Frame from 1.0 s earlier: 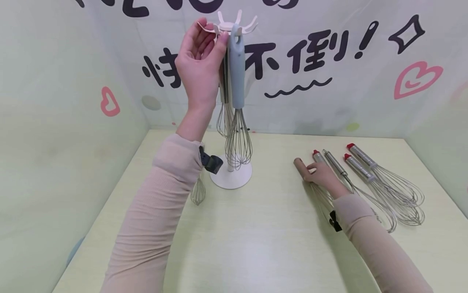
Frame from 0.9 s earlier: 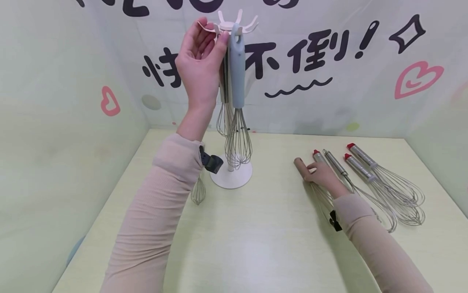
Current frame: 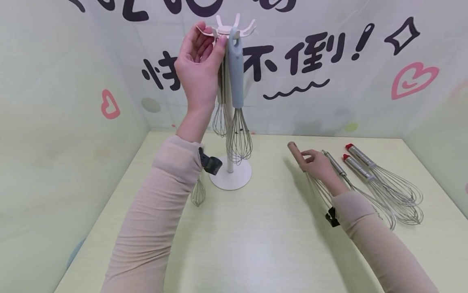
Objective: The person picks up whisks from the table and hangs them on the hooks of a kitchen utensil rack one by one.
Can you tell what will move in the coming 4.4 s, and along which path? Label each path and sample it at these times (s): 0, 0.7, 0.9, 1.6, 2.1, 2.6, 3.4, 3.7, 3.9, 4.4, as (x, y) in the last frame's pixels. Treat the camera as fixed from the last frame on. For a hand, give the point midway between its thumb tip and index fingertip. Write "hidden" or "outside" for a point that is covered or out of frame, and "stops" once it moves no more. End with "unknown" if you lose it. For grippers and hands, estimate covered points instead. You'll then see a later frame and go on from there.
wooden-handled whisk: (308, 174) (305, 159) (305, 155) (300, 135) (295, 117) (288, 101) (282, 89) (280, 84) (277, 84) (272, 84)
right hand: (293, 159) (292, 140) (292, 136) (288, 114) (283, 96) (277, 80) (271, 68) (269, 64) (266, 62) (260, 64)

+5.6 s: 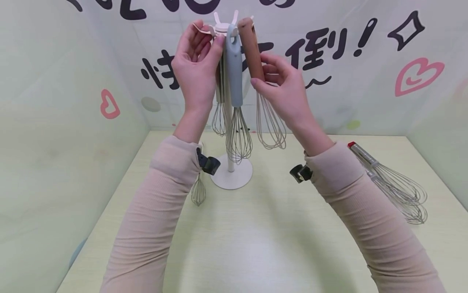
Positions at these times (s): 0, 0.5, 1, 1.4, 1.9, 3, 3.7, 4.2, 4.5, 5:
wooden-handled whisk: (260, 85) (260, 83) (261, 83) (260, 84) (249, 88) stops
left hand: (208, 31) (208, 31) (206, 30) (204, 30) (203, 28) (202, 27) (200, 27) (195, 25) (192, 27) (203, 30)
right hand: (248, 69) (249, 74) (251, 79) (258, 84) (274, 92) (307, 122) (315, 133) (316, 141) (317, 147) (320, 155)

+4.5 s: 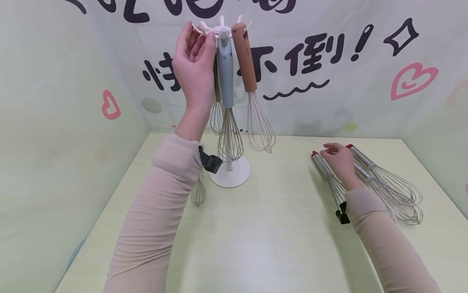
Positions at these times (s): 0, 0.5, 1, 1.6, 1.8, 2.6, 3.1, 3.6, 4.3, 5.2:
steel whisk with red tip: (331, 181) (331, 181) (331, 181) (330, 181) (329, 181) (328, 180) (328, 176) (326, 161) (317, 125) (307, 98)
white rotating utensil rack: (227, 108) (228, 108) (228, 108) (229, 108) (229, 109) (229, 109) (230, 109) (238, 108) (244, 109) (244, 108)
left hand: (195, 30) (206, 33) (213, 32) (213, 31) (213, 32) (213, 31) (213, 32) (217, 31) (220, 28) (220, 28)
right hand: (315, 149) (319, 156) (318, 162) (317, 167) (316, 168) (316, 169) (317, 162) (312, 145) (304, 106) (296, 82)

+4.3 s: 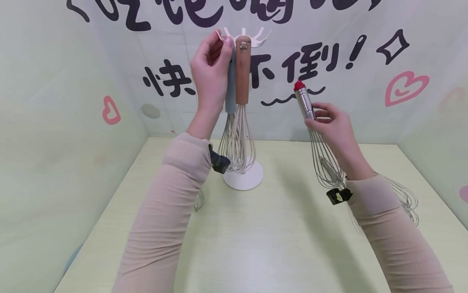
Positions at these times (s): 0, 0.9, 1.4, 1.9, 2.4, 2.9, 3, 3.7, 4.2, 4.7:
steel whisk with red tip: (313, 130) (303, 104) (299, 97) (294, 97) (288, 99) (279, 101) (276, 102) (263, 101) (259, 100) (257, 97)
right hand: (301, 112) (292, 88) (285, 80) (278, 78) (272, 81) (265, 85) (263, 87) (255, 94) stops

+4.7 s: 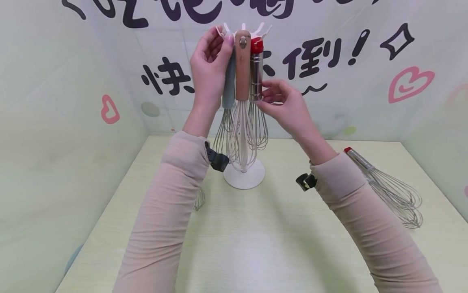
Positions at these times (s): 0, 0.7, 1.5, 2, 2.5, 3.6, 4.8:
left hand: (219, 33) (211, 36) (229, 34) stops
right hand: (253, 94) (266, 97) (291, 105) (304, 112) (314, 122) (326, 144) (332, 175)

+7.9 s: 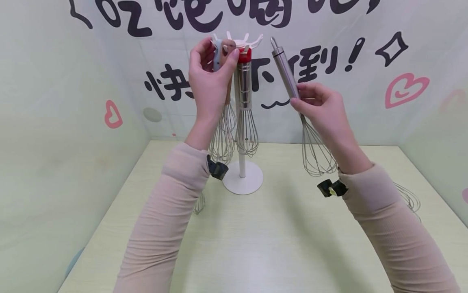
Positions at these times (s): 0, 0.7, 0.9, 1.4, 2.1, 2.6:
all-steel whisk with hanging loop: (300, 110) (294, 106) (292, 106) (288, 109) (269, 112) (260, 113)
right hand: (285, 95) (279, 92) (277, 93) (273, 97) (259, 103) (252, 103)

